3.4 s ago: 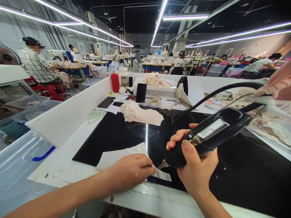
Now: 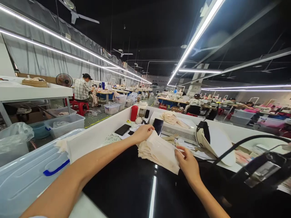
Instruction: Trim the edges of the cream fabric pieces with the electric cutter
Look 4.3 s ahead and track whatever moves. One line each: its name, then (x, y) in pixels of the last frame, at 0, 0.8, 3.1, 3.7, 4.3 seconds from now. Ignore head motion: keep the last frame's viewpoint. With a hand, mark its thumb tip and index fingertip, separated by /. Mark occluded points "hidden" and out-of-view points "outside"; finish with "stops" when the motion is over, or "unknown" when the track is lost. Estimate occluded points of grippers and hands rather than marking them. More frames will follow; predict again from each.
white paper slip: (129, 140) (130, 140) (140, 125) (157, 148) (151, 144)
left hand: (154, 132)/(154, 131) (129, 145)/(129, 141) (139, 123)/(138, 122) unknown
right hand: (176, 150)/(175, 149) (160, 164)/(158, 156) (158, 162)/(158, 151) (168, 161)/(168, 150) (160, 165)/(159, 154)

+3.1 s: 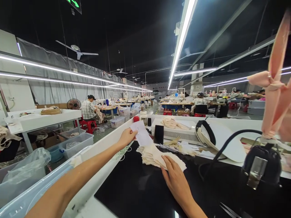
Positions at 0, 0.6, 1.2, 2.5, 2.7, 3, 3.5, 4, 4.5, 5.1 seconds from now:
white paper slip: (142, 133) (161, 154) (157, 151) (158, 153) (158, 153) (158, 153) (164, 159) (164, 158) hidden hidden
pale green elastic band: hidden hidden hidden (131, 161) (142, 161) (159, 164) (158, 159) (156, 155) (155, 151) (151, 150)
right hand: (162, 167)/(161, 156) (173, 165)/(171, 154) (168, 171)/(165, 161) (163, 170)/(165, 160) (163, 170)/(165, 160) (162, 170)/(164, 160) (165, 171)/(164, 160) (167, 165)/(163, 159) (163, 163)/(164, 166) (164, 161)/(164, 164)

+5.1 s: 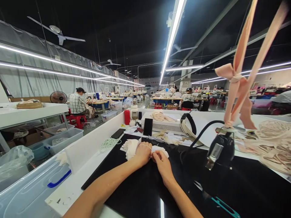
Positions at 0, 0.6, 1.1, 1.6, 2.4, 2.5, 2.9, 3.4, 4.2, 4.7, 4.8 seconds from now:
stack of cream fabric pieces: (144, 150) (145, 154) (140, 150) (143, 153) (144, 164) (144, 165) (145, 165) (145, 170) (140, 176) (136, 175) (135, 177)
white paper slip: hidden (151, 157) (134, 141) (140, 144) (149, 149) (150, 150) (152, 151) (150, 154) (145, 157) (142, 159) (142, 160)
pale green elastic band: (140, 142) (146, 146) (151, 151) hidden hidden hidden hidden hidden hidden hidden hidden
left hand: (153, 154)/(151, 148) (150, 163)/(152, 159) (145, 146)/(145, 145) (149, 151)/(148, 146) (162, 162)/(151, 139) (164, 165)/(151, 137) (150, 153)/(143, 141) (143, 162)/(147, 170) (137, 167)/(140, 164) (136, 168)/(136, 165) (136, 168)/(136, 165)
right hand: (152, 151)/(152, 154) (163, 150)/(161, 152) (154, 149)/(153, 153) (147, 152)/(147, 151) (143, 158)/(143, 147) (145, 157)/(144, 147) (150, 153)/(149, 146) (153, 154)/(148, 152) (144, 162)/(146, 156) (141, 161)/(143, 159) (139, 163)/(142, 159)

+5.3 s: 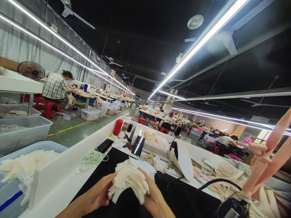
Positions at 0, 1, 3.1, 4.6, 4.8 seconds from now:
stack of cream fabric pieces: (130, 180) hidden (155, 137) stops
pale green elastic band: hidden (115, 187) (116, 182) (119, 176) (114, 166)
left hand: (120, 173)/(119, 185) (119, 182)/(118, 194) (121, 178)/(119, 188) unknown

